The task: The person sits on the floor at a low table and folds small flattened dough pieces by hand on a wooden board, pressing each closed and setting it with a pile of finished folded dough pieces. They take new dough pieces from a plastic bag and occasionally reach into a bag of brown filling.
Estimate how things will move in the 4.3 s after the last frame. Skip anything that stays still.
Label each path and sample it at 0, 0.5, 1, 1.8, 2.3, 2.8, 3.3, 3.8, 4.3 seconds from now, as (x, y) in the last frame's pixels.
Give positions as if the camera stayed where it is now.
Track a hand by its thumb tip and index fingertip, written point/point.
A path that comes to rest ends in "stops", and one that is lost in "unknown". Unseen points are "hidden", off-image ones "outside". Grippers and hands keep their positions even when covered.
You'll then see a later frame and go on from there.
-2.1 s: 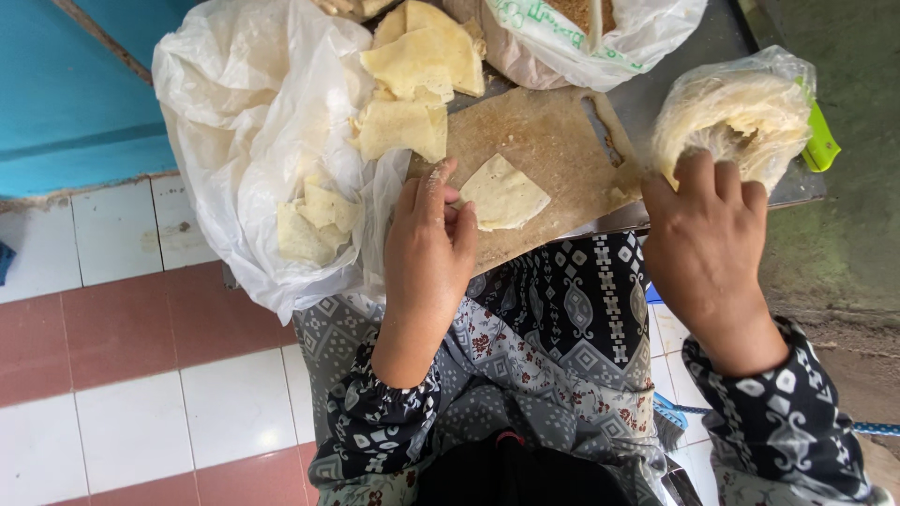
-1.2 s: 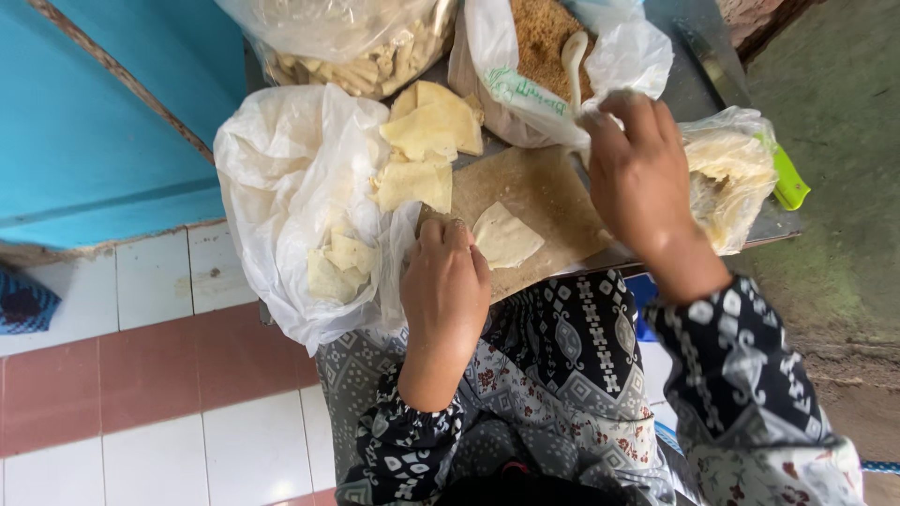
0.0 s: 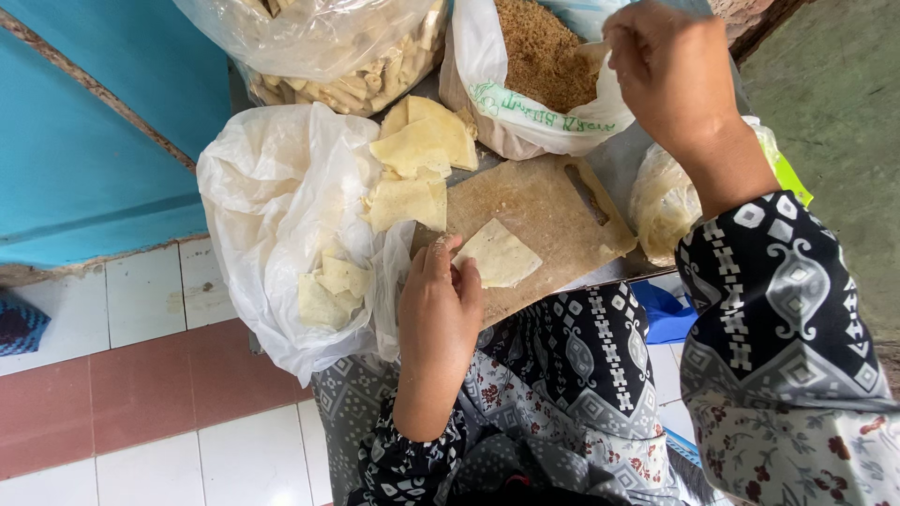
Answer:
white plastic spoon: (599, 51) (608, 41) (553, 176) (520, 276) (544, 188) (567, 104) stops
left hand: (469, 260)/(456, 239) (467, 262)/(459, 258) (466, 258)/(456, 236) (469, 258)/(453, 227) (490, 264)/(479, 227) (489, 264)/(477, 245) (490, 265)/(478, 247) (490, 266)/(479, 233) (489, 266)/(485, 251)
right hand: (624, 30)/(612, 37) outside/(658, 11) (638, 141)/(615, 150) (562, 318)/(565, 312) (603, 117)/(586, 114) (591, 132)/(589, 116) (529, 251)/(530, 212) (512, 246)/(523, 205) (527, 277)/(520, 244)

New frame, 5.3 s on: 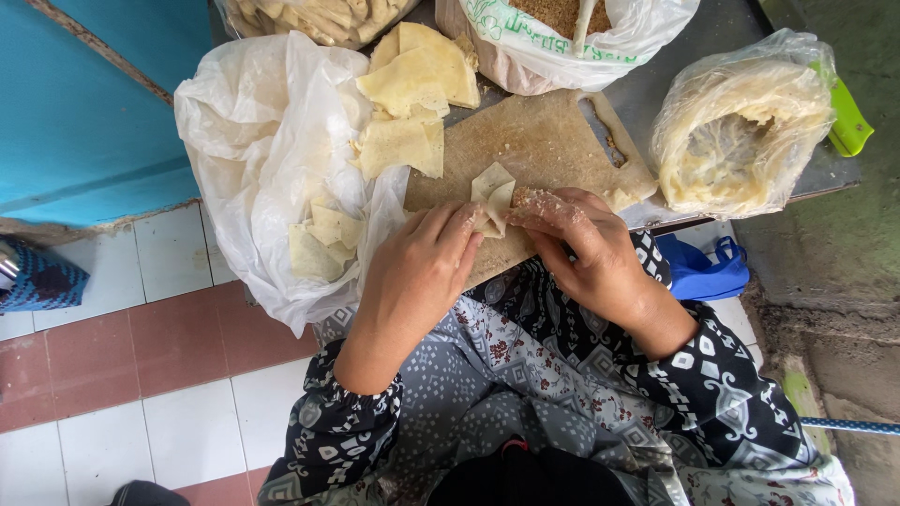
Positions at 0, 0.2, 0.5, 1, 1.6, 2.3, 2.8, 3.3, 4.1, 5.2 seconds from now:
thin dough wrapper: (492, 200) (490, 198) (491, 193) (494, 190) (488, 190) (483, 194) (487, 195) (496, 180) (492, 162) hidden
left hand: (478, 235)/(471, 204) (476, 242)/(478, 213) (480, 249)/(475, 223) (486, 212)/(476, 206) (477, 217)/(467, 199) (475, 209)/(472, 187) (482, 214)/(474, 203) (476, 229)/(483, 174) (470, 179)/(449, 81) (223, 217)/(134, 215)
right hand: (527, 231)/(523, 206) (523, 238)/(512, 211) (516, 248)/(499, 213) (515, 212)/(536, 178) (504, 219)/(516, 183) (496, 210)/(503, 177) (502, 216)/(509, 190) (512, 219)/(505, 186) (528, 174)/(530, 90) outside

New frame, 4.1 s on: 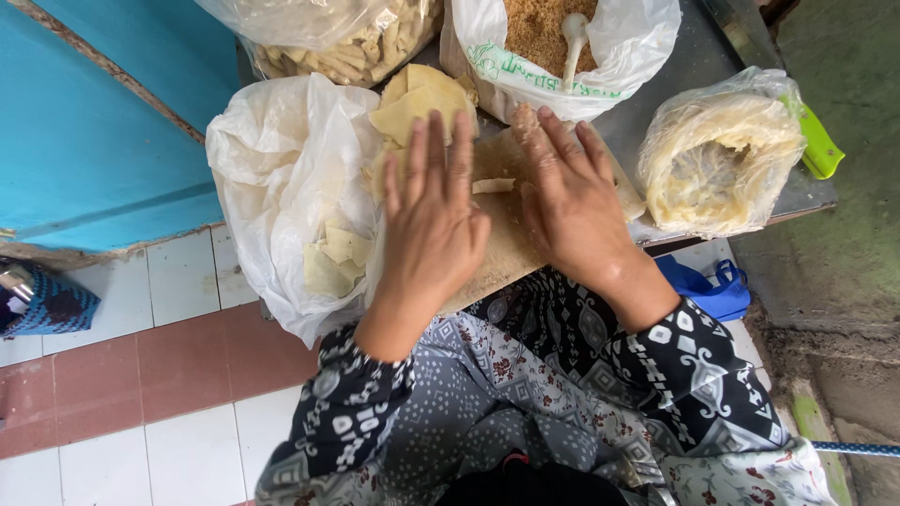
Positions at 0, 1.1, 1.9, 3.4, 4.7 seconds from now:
thin dough wrapper: hidden hidden (445, 147) (498, 225) (493, 257)
left hand: (472, 201)/(452, 114) (245, 236)/(164, 234) (469, 185)/(443, 149) (466, 216)/(456, 198) (475, 242)/(452, 200)
right hand: (526, 197)/(526, 121) outside (487, 141)/(489, 87) (611, 192)/(597, 163) (539, 251)/(495, 208)

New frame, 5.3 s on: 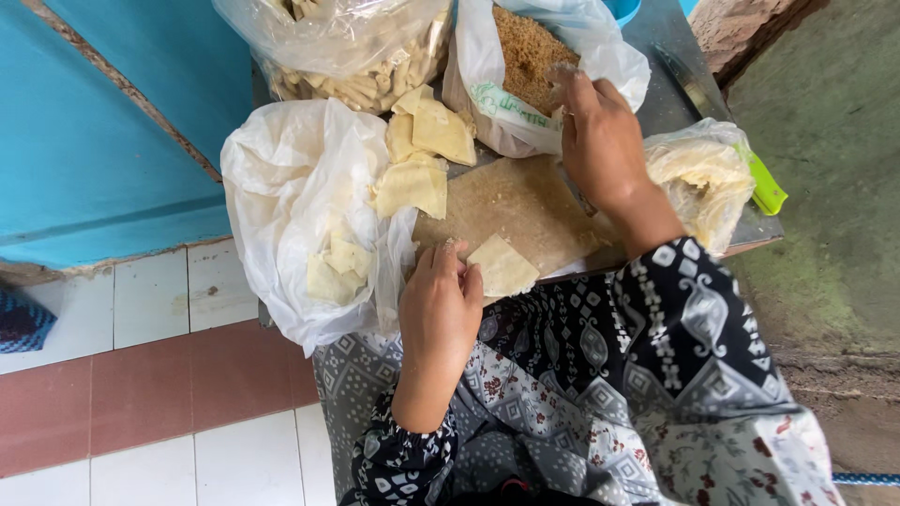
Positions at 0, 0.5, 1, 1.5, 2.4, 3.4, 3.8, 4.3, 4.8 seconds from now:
white plastic spoon: hidden hidden hidden (587, 74) (552, 94) (594, 62) (563, 182) (528, 254) (502, 270)
left hand: (473, 266)/(462, 246) (475, 270)/(464, 247) (475, 268)/(462, 243) (473, 269)/(463, 245) (511, 134)/(522, 69) (466, 250)/(450, 236) (459, 253)/(450, 250) (461, 241)/(452, 242) (459, 251)/(452, 224)
right hand: (573, 108)/(559, 69) (561, 138)/(544, 79) (545, 147)/(552, 64) (614, 83)/(632, 38) (567, 114)/(540, 41) (651, 25)/(642, 30) (634, 158)/(669, 108) (579, 232)/(630, 175) (538, 300)/(539, 281)

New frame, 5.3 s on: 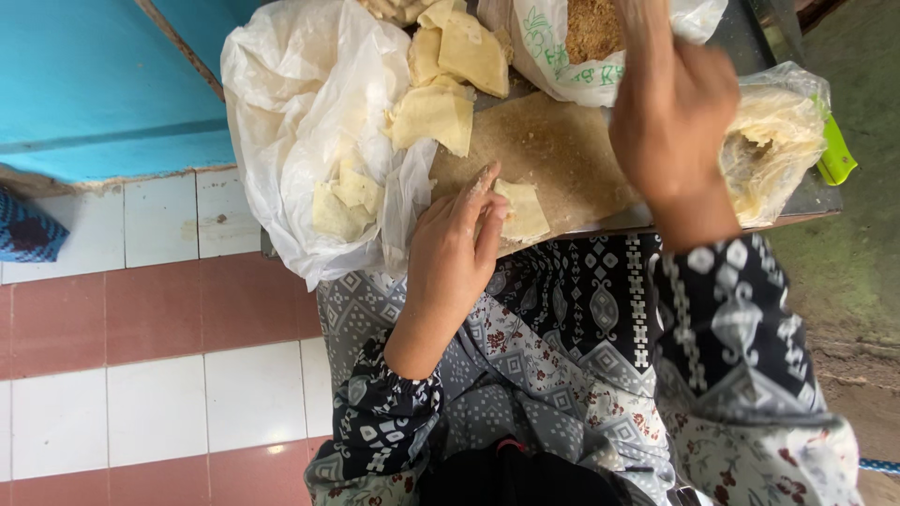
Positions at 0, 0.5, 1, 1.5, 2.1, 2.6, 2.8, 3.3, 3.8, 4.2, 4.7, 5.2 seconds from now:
white plastic spoon: (544, 154) (564, 84) (585, 11) stops
thin dough wrapper: (520, 211) (515, 209) (512, 204) (509, 206) (512, 206) (513, 202) (516, 200) (512, 198) (507, 216) (503, 218) (500, 216) (516, 221)
left hand: (497, 212)/(493, 166) (493, 217)/(490, 200) (496, 218)/(497, 203) (496, 217)/(505, 189) (495, 225)/(500, 210) (499, 244)/(498, 219) (498, 230)/(499, 216) (504, 217)/(503, 198) (494, 238)/(487, 226) (488, 231)/(479, 225) (487, 229)/(477, 221) (476, 249)/(499, 201)
right hand: (642, 48)/outside (544, 238)/(573, 150) (542, 208)/(575, 121) (533, 230)/(562, 137) (534, 228)/(567, 152) (523, 233)/(555, 169) (528, 225)/(587, 153) (523, 221)/(571, 148) (515, 243)/(549, 177) (514, 235)/(556, 154) (512, 238)/(551, 172) (532, 239)/(554, 193)

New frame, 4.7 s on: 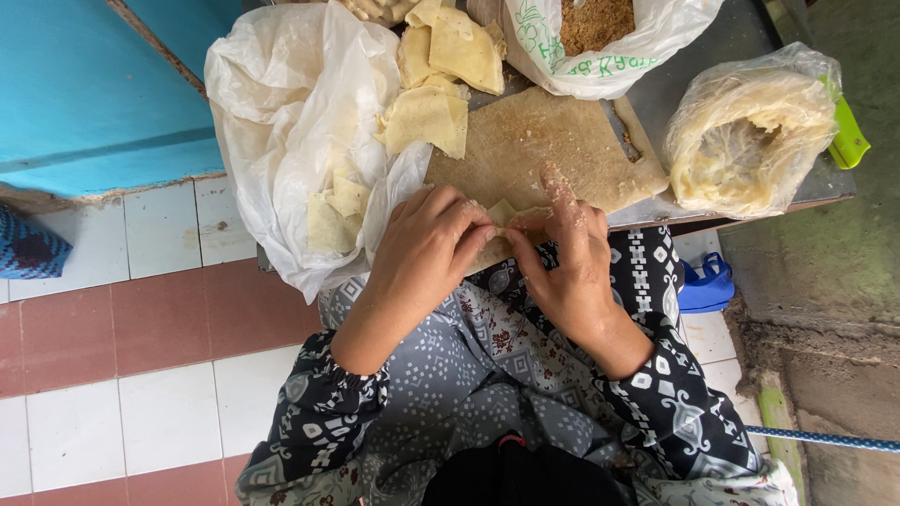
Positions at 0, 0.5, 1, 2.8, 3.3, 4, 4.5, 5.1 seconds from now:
thin dough wrapper: hidden hidden hidden (410, 41) (469, 51) (434, 119) (436, 124) (445, 122)
small stack of dough wrappers: (465, 49) (465, 49) (465, 49) (465, 49) (494, 56) (501, 88) (449, 51) (449, 51)
left hand: (488, 230)/(477, 223) (478, 250)/(499, 202) (494, 266)/(501, 209) (306, 154)/(229, 124) (422, 128)/(406, 93) (406, 126)/(412, 112) (425, 142)/(410, 94) (427, 144)/(412, 109)
right hand: (514, 237)/(551, 170) (535, 238)/(555, 192) (521, 254)/(531, 212) unknown

